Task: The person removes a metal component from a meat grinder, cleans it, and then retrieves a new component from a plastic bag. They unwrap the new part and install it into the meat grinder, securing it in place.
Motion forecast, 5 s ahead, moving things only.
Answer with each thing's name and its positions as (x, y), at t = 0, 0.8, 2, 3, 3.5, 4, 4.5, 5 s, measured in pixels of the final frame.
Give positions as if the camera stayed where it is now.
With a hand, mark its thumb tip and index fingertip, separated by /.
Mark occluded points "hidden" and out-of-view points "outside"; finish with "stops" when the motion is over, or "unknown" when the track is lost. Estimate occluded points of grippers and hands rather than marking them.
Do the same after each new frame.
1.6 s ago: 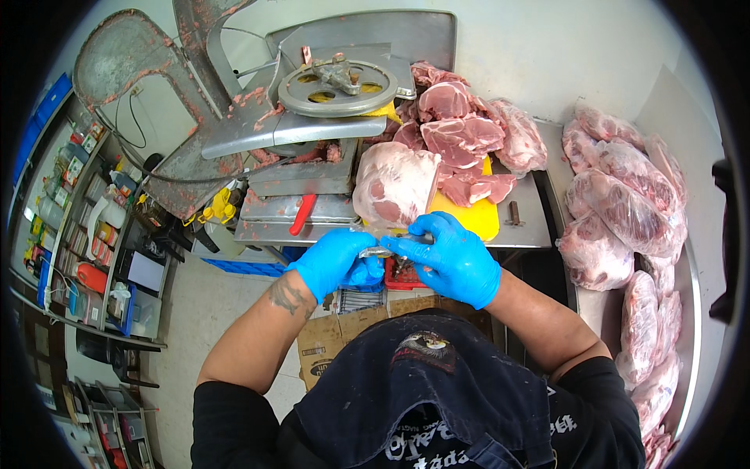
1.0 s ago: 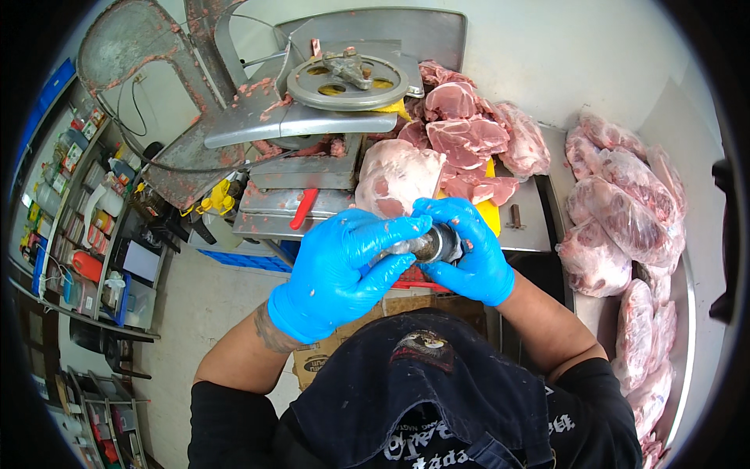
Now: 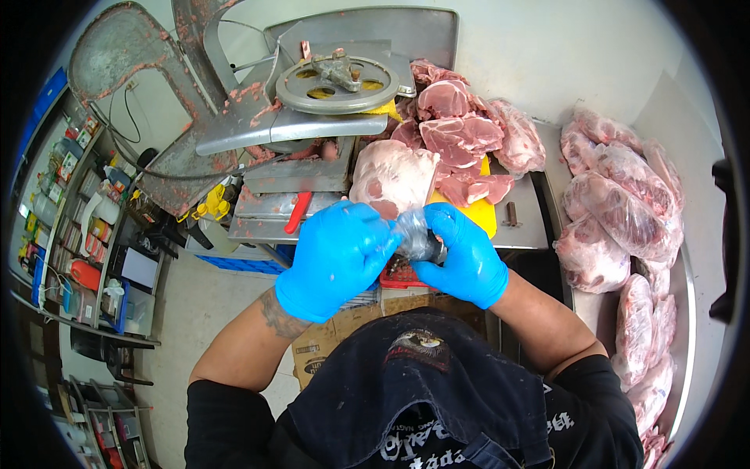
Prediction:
metal tension knob with threaded shaft: (428, 244) (405, 239) (441, 255) (254, 264) (174, 221) (147, 175) (181, 128) (241, 100)
dark rusty metal bar: (512, 215) (512, 215) (512, 215) (528, 205) (282, 151) (238, 114) (212, 106) (212, 106)
piece of clear plastic wrap: (410, 232) (395, 243) (423, 291) (296, 306) (212, 264) (177, 203) (192, 169) (224, 130)
left hand: (388, 242)/(390, 230) (379, 236)/(390, 209) (418, 281)/(426, 290) (283, 305)/(299, 304) (198, 260)/(218, 262) (162, 203)/(178, 196) (185, 162)/(196, 172) (215, 134)/(225, 150)
right hand: (422, 259)/(409, 220) (420, 253)/(390, 228) (471, 260)/(482, 221) (522, 199)/(523, 199) (287, 168)/(291, 143) (244, 117)/(249, 111) (172, 158)/(183, 117) (205, 143)/(223, 106)

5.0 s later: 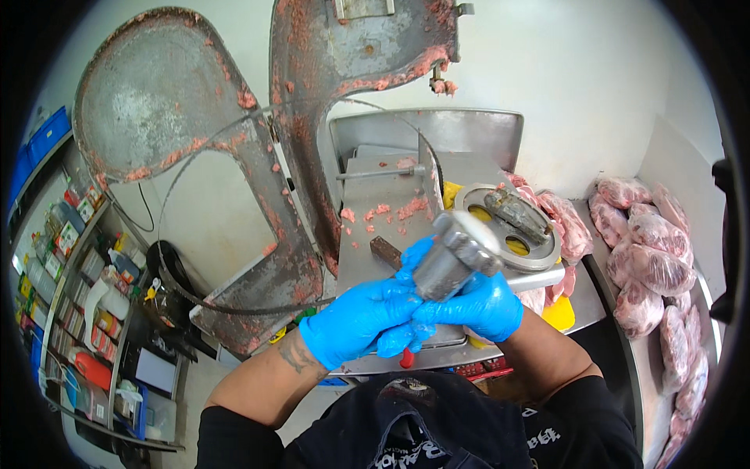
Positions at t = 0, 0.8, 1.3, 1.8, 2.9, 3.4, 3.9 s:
metal tension knob with threaded shaft: (455, 256) (565, 203) (549, 209) (575, 180) (591, 48) outside outside
dark rusty metal bar: (388, 252) (394, 244) (397, 241) (415, 42) outside outside outside
piece of clear plastic wrap: (411, 287) (502, 208) hidden hidden (550, 76) outside outside
left hand: (412, 298)/(424, 317) (414, 265)/(397, 246) (381, 269)/(394, 260) (364, 122)/(395, 80) (347, 24)/(357, 14) (337, 14)/(338, 14) (352, 20)/outside
right hand: (416, 316)/(404, 252) (518, 215)/(537, 179) (519, 230)/(526, 211) (548, 204)/(552, 173) (566, 60)/(556, 47) outside outside

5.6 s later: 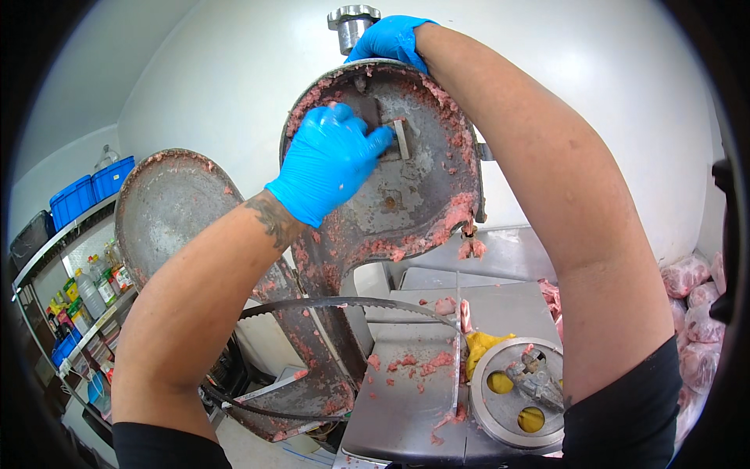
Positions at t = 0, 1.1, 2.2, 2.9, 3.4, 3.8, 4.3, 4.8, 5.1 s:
metal tension knob with threaded shaft: (354, 28) (346, 26) (354, 43) (359, 42) (358, 41) (361, 41) (354, 41) stops
dark rusty metal bar: (367, 114) (364, 97) (375, 99) (370, 103) (369, 103) (371, 102) (372, 100) (370, 93) (373, 99)
left hand: (370, 148)/(385, 130) (360, 131)/(379, 115) (372, 140)/(389, 115) (363, 144)/(386, 120) (364, 142)/(387, 117) (364, 142)/(390, 118) (369, 138)/(386, 119) (367, 129)/(382, 114) (369, 138)/(389, 120)
right hand: (347, 67)/(351, 64) (340, 58)/(345, 63) (317, 48)/(329, 49) (333, 47)/(328, 40) (339, 46)/(346, 46) (328, 49)/(346, 48) (322, 39)/(351, 51) (324, 24)/(325, 33) (324, 31)/(330, 28)

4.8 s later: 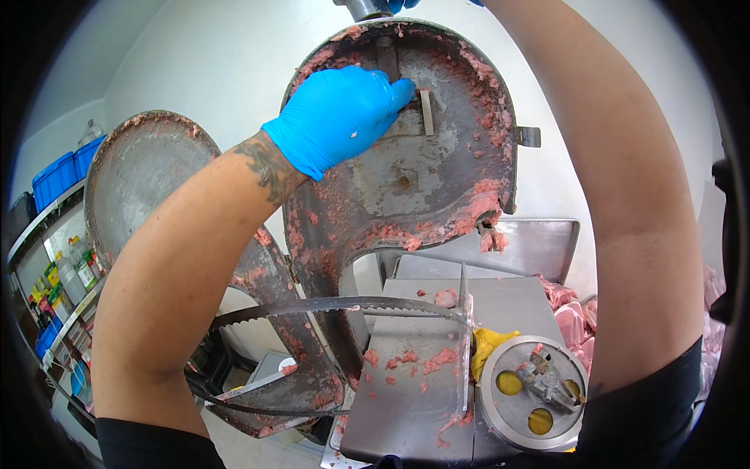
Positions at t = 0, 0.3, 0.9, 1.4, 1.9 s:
right hand: outside outside (339, 9)/(350, 17) (334, 1)/(347, 5) (326, 5)/(342, 3)

